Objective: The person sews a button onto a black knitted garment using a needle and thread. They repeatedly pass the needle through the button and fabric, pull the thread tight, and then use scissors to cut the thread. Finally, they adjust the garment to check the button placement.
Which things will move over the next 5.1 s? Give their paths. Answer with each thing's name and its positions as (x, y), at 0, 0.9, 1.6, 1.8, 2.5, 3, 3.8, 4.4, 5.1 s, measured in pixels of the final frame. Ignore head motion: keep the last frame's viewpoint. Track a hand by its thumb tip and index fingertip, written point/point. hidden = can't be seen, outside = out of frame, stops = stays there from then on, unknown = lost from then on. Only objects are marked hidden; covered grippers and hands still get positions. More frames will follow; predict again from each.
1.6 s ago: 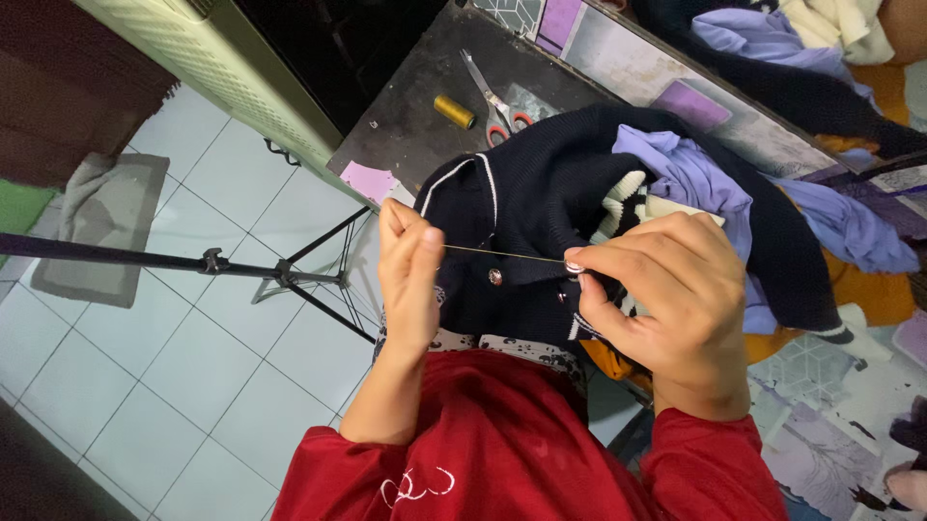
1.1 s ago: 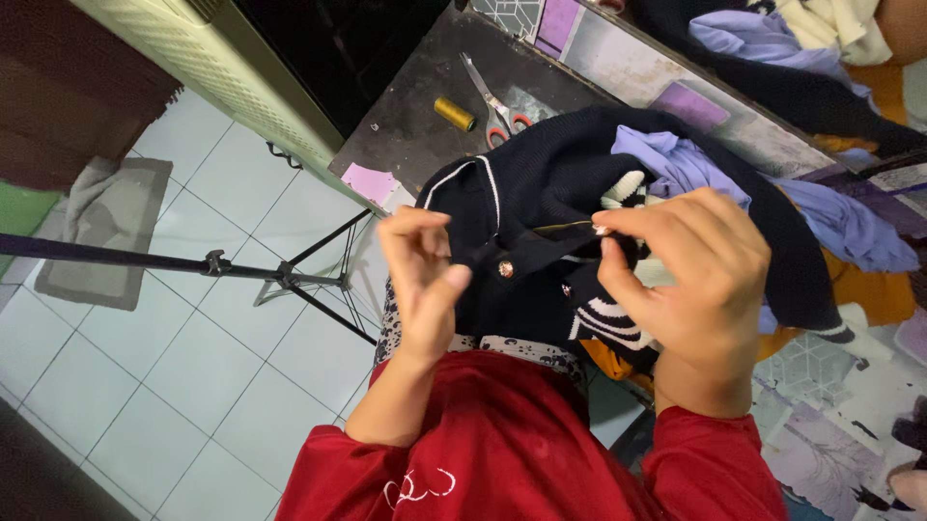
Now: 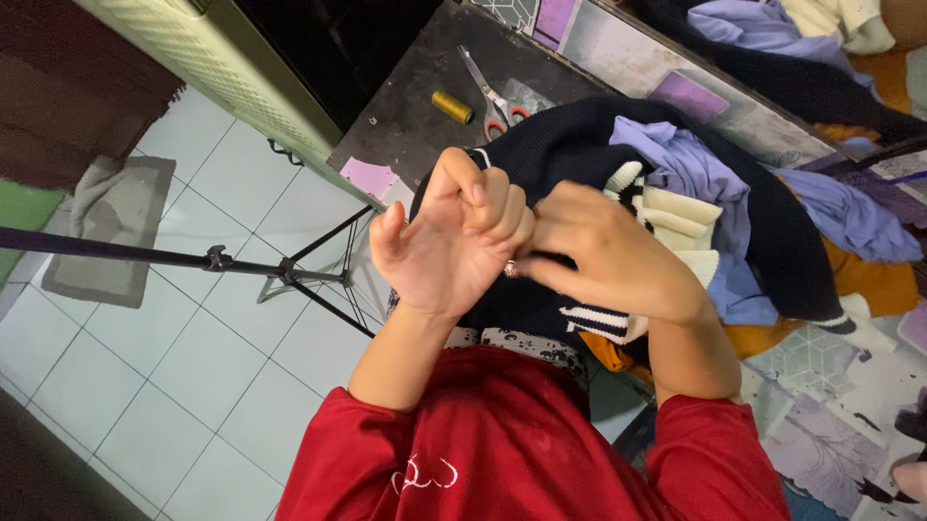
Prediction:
black knitted cardigan with white trim: (547, 195) (568, 205) (574, 190) (567, 195) (563, 215) (551, 214) (551, 216) (550, 208) (552, 205)
sewing needle with gold thread: hidden hidden hidden hidden (615, 196) (758, 268) (653, 254) (581, 247) (588, 314)
shiny metal button: hidden hidden hidden hidden (619, 291) (598, 286) (575, 297) (552, 306) (564, 322)
left hand: (391, 207)/(465, 213) (389, 229)/(472, 227) (360, 229)/(449, 232) (358, 235)/(451, 232) (436, 288)/(475, 275) (566, 265)/(578, 297) (545, 288)/(553, 288) (562, 307)/(566, 300) (568, 331)/(572, 320)
right hand: (526, 271)/(528, 247) (528, 283)/(521, 270) (547, 245)/(525, 238) (523, 280)/(511, 255) (653, 201)/(655, 195) (841, 246)/(796, 226) (703, 254)/(699, 240) (629, 258)/(614, 245) (640, 308)/(625, 303)

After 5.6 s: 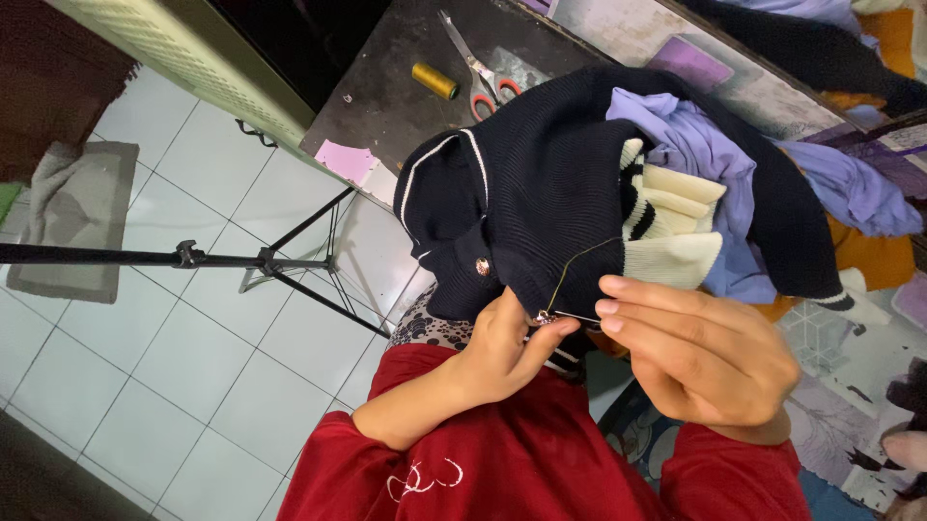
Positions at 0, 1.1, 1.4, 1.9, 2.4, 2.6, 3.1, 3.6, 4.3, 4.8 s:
sewing needle with gold thread: (578, 317) (572, 330) (570, 326) (566, 332) (563, 322) (560, 310) (550, 297) (575, 294) (547, 269) (527, 251)
shiny metal button: (543, 317) (554, 328) (549, 325) (551, 324) (549, 318) (552, 316) (560, 311) (569, 305) (568, 269) (594, 197)
left hand: (568, 325)/(560, 282) (573, 323)/(567, 292) (573, 325)/(564, 285) (567, 322)/(559, 287) (564, 319)/(558, 281) (561, 313)/(553, 280) (568, 310)/(556, 265) (557, 318)/(562, 284) (552, 283)/(549, 279) (505, 269)/(512, 266)
right hand: (633, 318)/(618, 309) (609, 341)/(600, 327) (606, 337)/(599, 322) (596, 349)/(590, 340) (589, 341)/(580, 324) (583, 323)/(572, 310) (578, 301)/(568, 286) (616, 279)/(597, 275) (598, 298)/(592, 251) (600, 224)/(598, 173)

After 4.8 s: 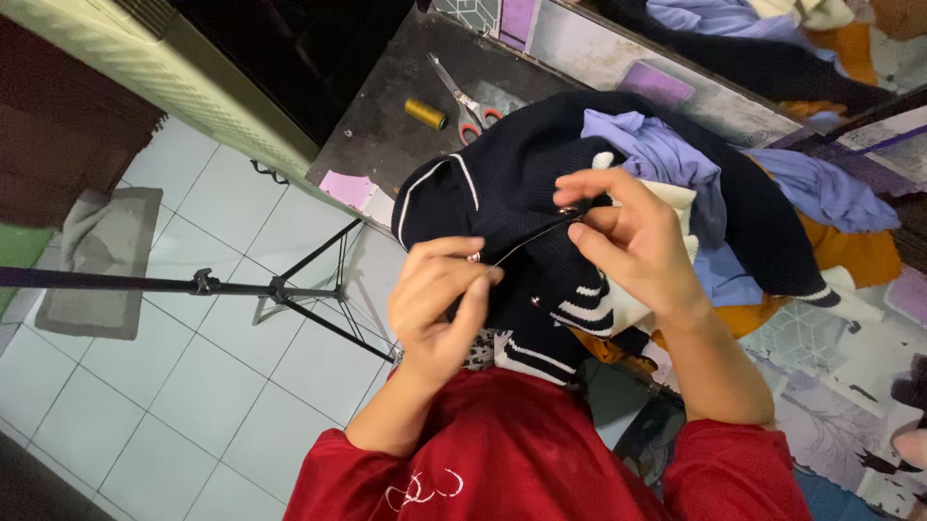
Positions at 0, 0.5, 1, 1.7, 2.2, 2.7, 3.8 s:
sewing needle with gold thread: (504, 259) (535, 267) (548, 258) (568, 244) (602, 228) (608, 241) (565, 259)
shiny metal button: (568, 210) (565, 207) (562, 204) (537, 246) (564, 272) (546, 271) (543, 277)
left hand: (485, 277)/(491, 274) (524, 285)/(523, 275) (538, 244)/(533, 186) (522, 260)/(529, 257) (542, 290)/(558, 270) (532, 281)/(539, 276) (543, 300)/(533, 274)
right hand: (576, 235)/(569, 188) (553, 266)/(537, 237) (674, 258)/(662, 256) (541, 294)/(568, 268) (611, 262)/(613, 253) (591, 266)/(592, 245) (566, 275)/(562, 267)

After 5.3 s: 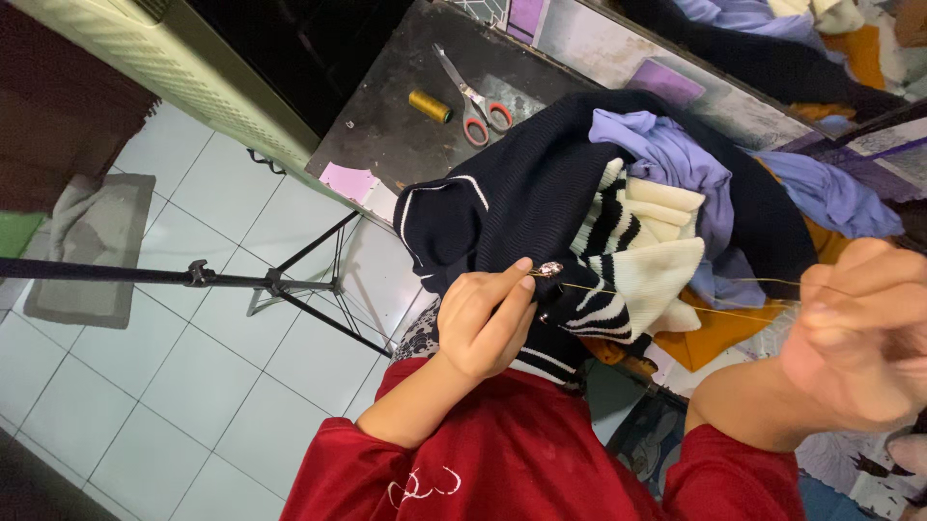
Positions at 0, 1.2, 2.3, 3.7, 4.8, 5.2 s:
sewing needle with gold thread: (818, 287) (608, 245) hidden hidden (565, 282) (559, 282)
shiny metal button: (547, 269) (546, 252) (546, 248) (500, 241) hidden hidden
left hand: (528, 286)/(524, 276) (534, 267)/(539, 264) (528, 267)/(529, 263) (498, 254)/(499, 229) (523, 294)/(529, 268) (522, 294)/(528, 268)
right hand: (817, 333)/(821, 322) (607, 269)/(610, 263) (657, 240)/(651, 213) outside/(901, 169) (599, 287)/(592, 275) (594, 284)/(586, 274)

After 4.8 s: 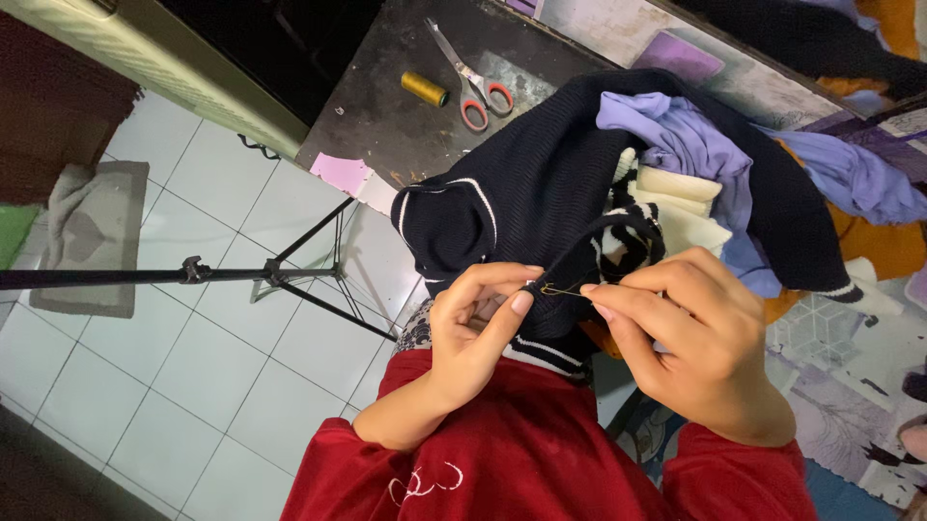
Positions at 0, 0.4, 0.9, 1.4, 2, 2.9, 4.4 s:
sewing needle with gold thread: (566, 292) (560, 292) (555, 294) (555, 285) (556, 288) (557, 292) (571, 246)
left hand: (523, 300)/(530, 273) (522, 300)/(529, 274) (526, 302)/(533, 279) (532, 299)/(520, 278) (469, 268)/(463, 263) (540, 301)/(534, 295) (543, 301)/(539, 267)
right hand: (603, 297)/(595, 286) (597, 293)/(588, 285) (585, 294)/(581, 288) (579, 283)/(583, 277) (594, 277)/(584, 266) (574, 293)/(585, 285) (572, 280)/(567, 268)

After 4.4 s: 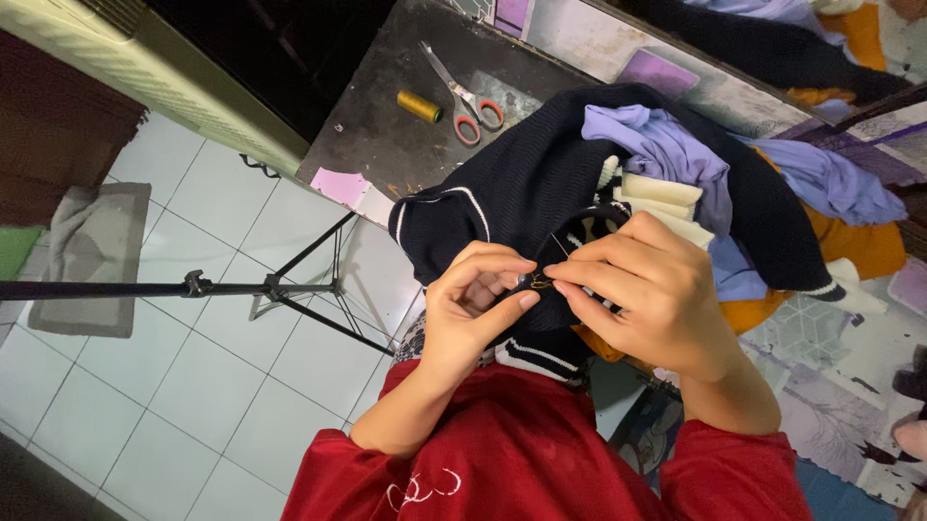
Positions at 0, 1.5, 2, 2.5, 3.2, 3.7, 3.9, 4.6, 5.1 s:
sewing needle with gold thread: (559, 246) (633, 252) (739, 254) (688, 260) (612, 286) (559, 304) stops
left hand: (534, 302)/(530, 268) (528, 309)/(521, 281) (547, 313)/(548, 288) (571, 332)/(588, 306) (537, 322)/(540, 277) stops
right hand: (561, 280)/(555, 267) (646, 264)/(651, 269) (731, 264)/(752, 252) (699, 263)/(713, 255) (725, 286)/(737, 290) (594, 315)/(588, 300) (596, 314)/(588, 299) (595, 307)/(588, 295) (596, 306)/(582, 292)

